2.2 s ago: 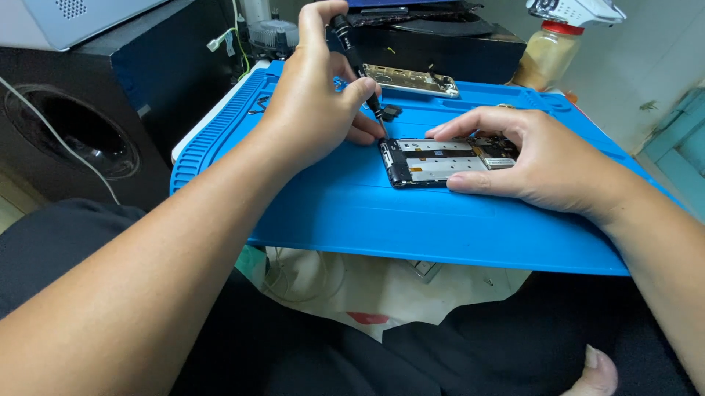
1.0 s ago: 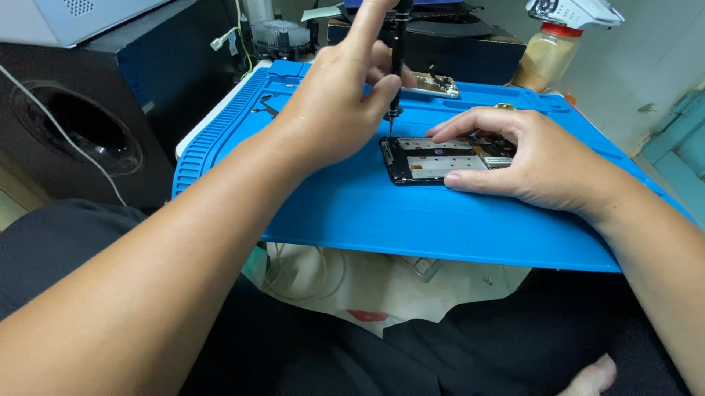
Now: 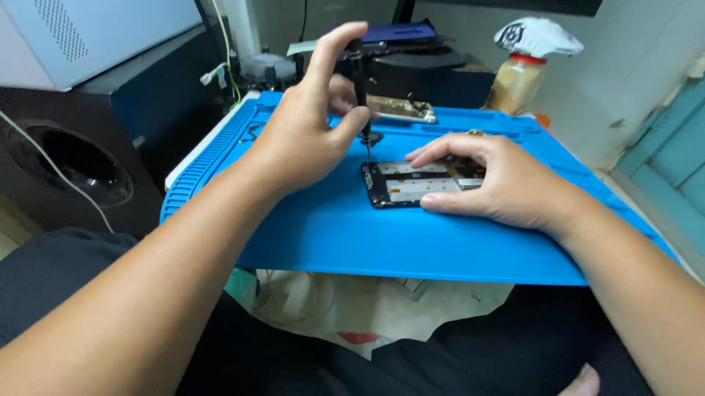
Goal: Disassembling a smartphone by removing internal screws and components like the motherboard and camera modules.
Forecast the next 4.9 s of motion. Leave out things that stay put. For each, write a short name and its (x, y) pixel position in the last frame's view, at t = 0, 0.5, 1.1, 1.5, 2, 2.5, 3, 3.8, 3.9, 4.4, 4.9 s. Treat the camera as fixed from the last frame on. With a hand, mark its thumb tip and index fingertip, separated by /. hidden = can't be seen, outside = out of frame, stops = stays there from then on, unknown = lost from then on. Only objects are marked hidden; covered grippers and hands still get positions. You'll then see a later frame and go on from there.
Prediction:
black precision screwdriver: (361, 99) (359, 96) (347, 79) (394, 75) (376, 63) (342, 103) (360, 99) (350, 102) (349, 102) (381, 100) (365, 97)
left hand: (367, 112)/(365, 26) (365, 114)/(361, 25) (366, 96)/(321, 4) (405, 91)/(401, 77) (387, 76)/(381, 47) (351, 112)/(321, 42) (369, 118)/(356, 28) (364, 109)/(337, 32) (363, 108)/(334, 31) (385, 116)/(397, 21) (380, 116)/(364, 19)

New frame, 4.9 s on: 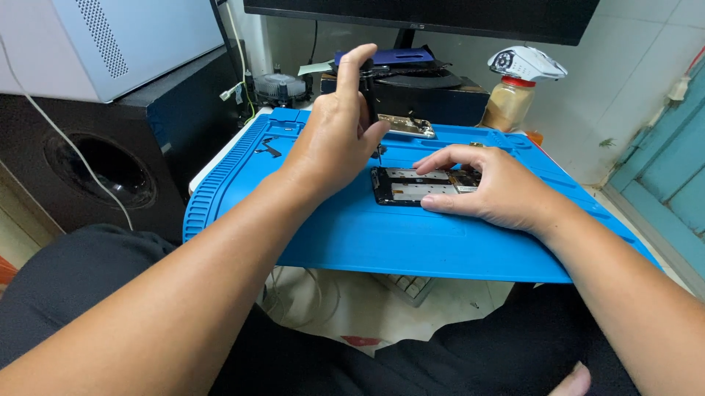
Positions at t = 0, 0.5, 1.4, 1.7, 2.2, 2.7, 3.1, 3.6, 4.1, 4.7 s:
black precision screwdriver: (371, 112) (366, 112) (339, 101) (343, 104) (353, 120) (366, 122) (393, 120) (390, 115) (385, 115) (370, 117)
left hand: (384, 129)/(372, 45) (379, 126)/(363, 49) (355, 103)/(314, 43) (360, 111)/(323, 46) (369, 130)/(339, 60) (379, 135)/(362, 62) (390, 140)/(406, 55) (395, 128)/(401, 54) (387, 134)/(393, 55) (387, 129)/(359, 50)
right hand: (425, 200)/(415, 171) (424, 198)/(414, 170) (419, 147)/(424, 146) (413, 150)/(411, 144) (439, 193)/(434, 167) (437, 201)/(434, 165) stops

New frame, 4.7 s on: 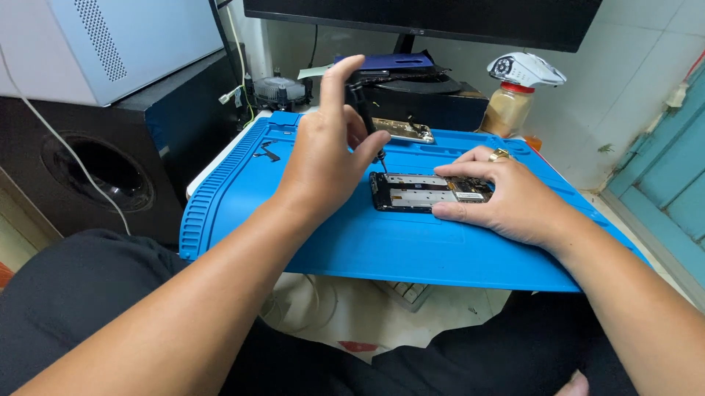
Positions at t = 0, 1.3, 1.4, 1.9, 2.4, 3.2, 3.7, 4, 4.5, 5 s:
black precision screwdriver: (368, 124) (342, 127) (346, 129) (376, 133) (370, 135) (389, 134) (385, 133) (383, 133) (387, 133) (381, 132)
left hand: (385, 136)/(357, 58) (354, 130)/(321, 72) (358, 133)/(326, 72) (386, 150)/(384, 79) (380, 151)/(377, 77) (392, 143)/(405, 74) (391, 141)/(398, 74) (389, 148)/(396, 73) (390, 143)/(402, 75) (391, 148)/(391, 72)
right hand: (436, 208)/(432, 171) (418, 149)/(421, 142) (416, 153)/(418, 149) (403, 204)/(399, 175) (404, 205)/(401, 174) (403, 206)/(399, 174) (403, 205)/(399, 174) (417, 210)/(399, 181) (425, 206)/(406, 186) (424, 207)/(405, 186)

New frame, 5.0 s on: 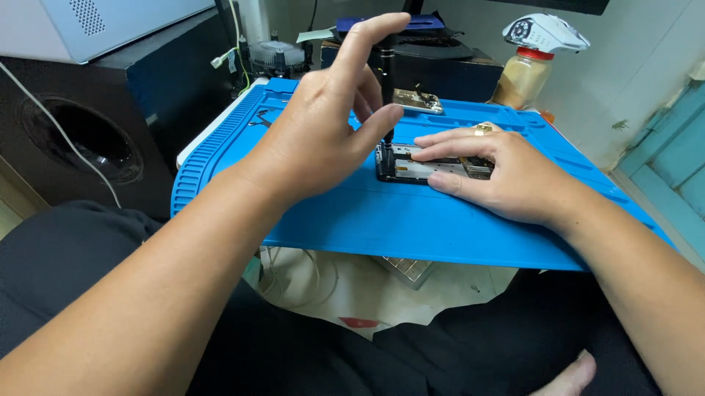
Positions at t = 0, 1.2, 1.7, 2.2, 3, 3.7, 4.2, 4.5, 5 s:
black precision screwdriver: (387, 93) (367, 96) (366, 94) (354, 79) (340, 88) (396, 95) (386, 94) (381, 93) (378, 91)
left hand: (397, 113)/(400, 21) (376, 106)/(369, 28) (376, 102)/(367, 25) (361, 80)/(337, 19) (348, 90)/(328, 25) (399, 110)/(421, 25) (398, 93)/(404, 18) (388, 94)/(391, 19) (388, 101)/(380, 18)
right hand: (431, 180)/(411, 157) (401, 178)/(398, 151) (401, 178)/(398, 151) (405, 146)/(413, 150) (406, 149)/(407, 135) (401, 169)/(401, 144) (401, 168)/(403, 142) (402, 169)/(404, 143) (399, 169)/(398, 143)

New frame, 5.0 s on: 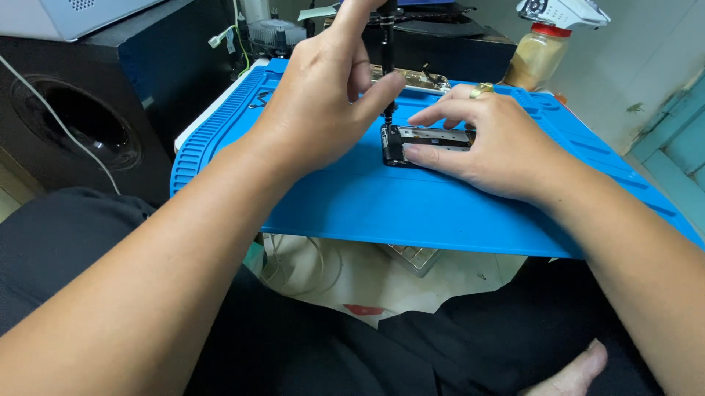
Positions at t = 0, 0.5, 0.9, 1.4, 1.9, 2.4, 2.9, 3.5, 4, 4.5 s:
black precision screwdriver: (388, 68) (387, 67) (386, 63) (367, 51) (343, 73) (333, 67) (342, 63) (334, 54) (334, 99) (336, 89)
opened smartphone chassis: (449, 146) (448, 142) (449, 141) (448, 140) (455, 149) (451, 149) (462, 140) (460, 137) (459, 147) (455, 130)
left hand: (398, 80)/outside (399, 75)/outside (390, 75)/outside (382, 49)/outside (351, 65)/(331, 4) (340, 59)/(313, 7) (337, 42)/(307, 44) (332, 39)/outside (360, 104)/(365, 113) (397, 122)/(374, 150)
right hand: (408, 153)/(407, 126) (400, 147)/(389, 133) (399, 148)/(387, 137) (394, 139)/(387, 135) (446, 108)/(454, 114) (427, 162)/(431, 112) (429, 176)/(423, 105) (429, 177)/(425, 100) (428, 175)/(419, 114) (420, 171)/(427, 103)

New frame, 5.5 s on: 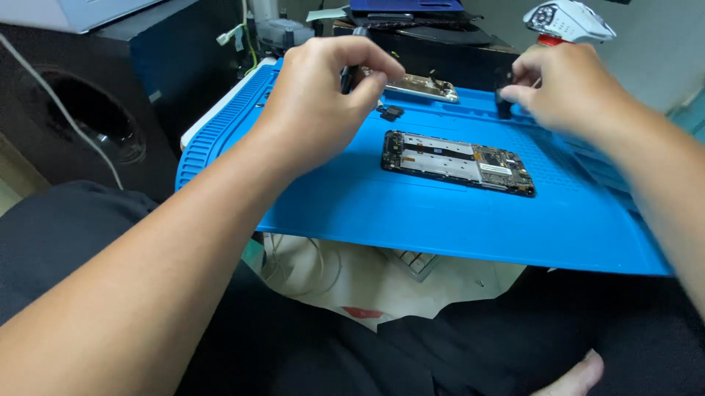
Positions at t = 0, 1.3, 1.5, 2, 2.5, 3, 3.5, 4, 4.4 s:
black precision screwdriver: (351, 68) (346, 149) (367, 148) (347, 112) (356, 79) (367, 88) (367, 95) (366, 90) (360, 87)
opened smartphone chassis: (457, 163) (466, 106) (474, 75) (489, 138) (478, 169) stops
black plastic speaker cover: (503, 101) hidden hidden hidden (489, 101) stops
left hand: (384, 72)/(402, 78) (392, 99)/(376, 129) (408, 79)/(402, 107) (338, 68)/(376, 53) (367, 59)/(337, 15) (376, 65)/(354, 25) (378, 73)/(355, 36) (375, 70)/(350, 29) (373, 77)/(345, 31)
right hand: (499, 93)/(508, 87) (496, 150)/(525, 43) (505, 96)/(541, 104) (497, 105)/(479, 109) (468, 152)/(448, 134) (453, 186)/(432, 139) (569, 81)/(529, 49) unknown

